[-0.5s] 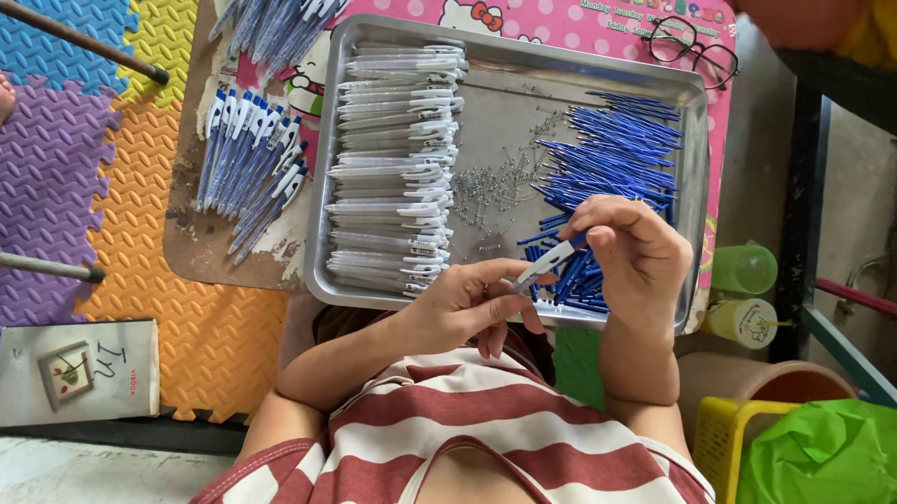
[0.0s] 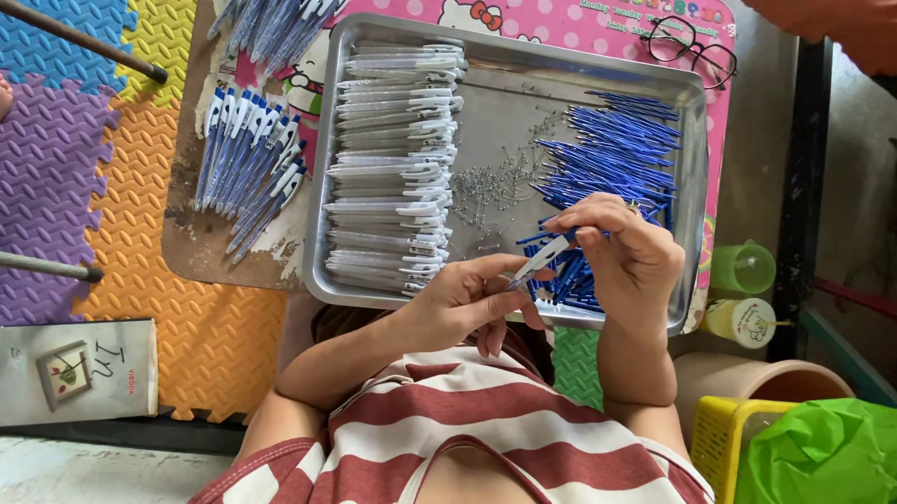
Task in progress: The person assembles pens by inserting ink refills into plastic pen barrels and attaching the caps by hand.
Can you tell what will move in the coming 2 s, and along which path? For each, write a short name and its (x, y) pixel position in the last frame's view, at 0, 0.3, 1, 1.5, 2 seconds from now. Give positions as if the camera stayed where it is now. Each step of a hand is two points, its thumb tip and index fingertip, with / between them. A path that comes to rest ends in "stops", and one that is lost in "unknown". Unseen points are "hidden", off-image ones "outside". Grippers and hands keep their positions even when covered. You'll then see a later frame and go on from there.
white and blue pen: (541, 259) (542, 255) (543, 270) (522, 278) (540, 296)
left hand: (521, 301)/(549, 275) (523, 295)/(549, 270) (518, 288)/(538, 269) (504, 287)/(523, 273) (511, 306)/(527, 276)
right hand: (577, 226)/(560, 225) (563, 226)/(560, 225) (494, 286)/(494, 232) (539, 321)/(476, 287) (584, 286)/(518, 326)

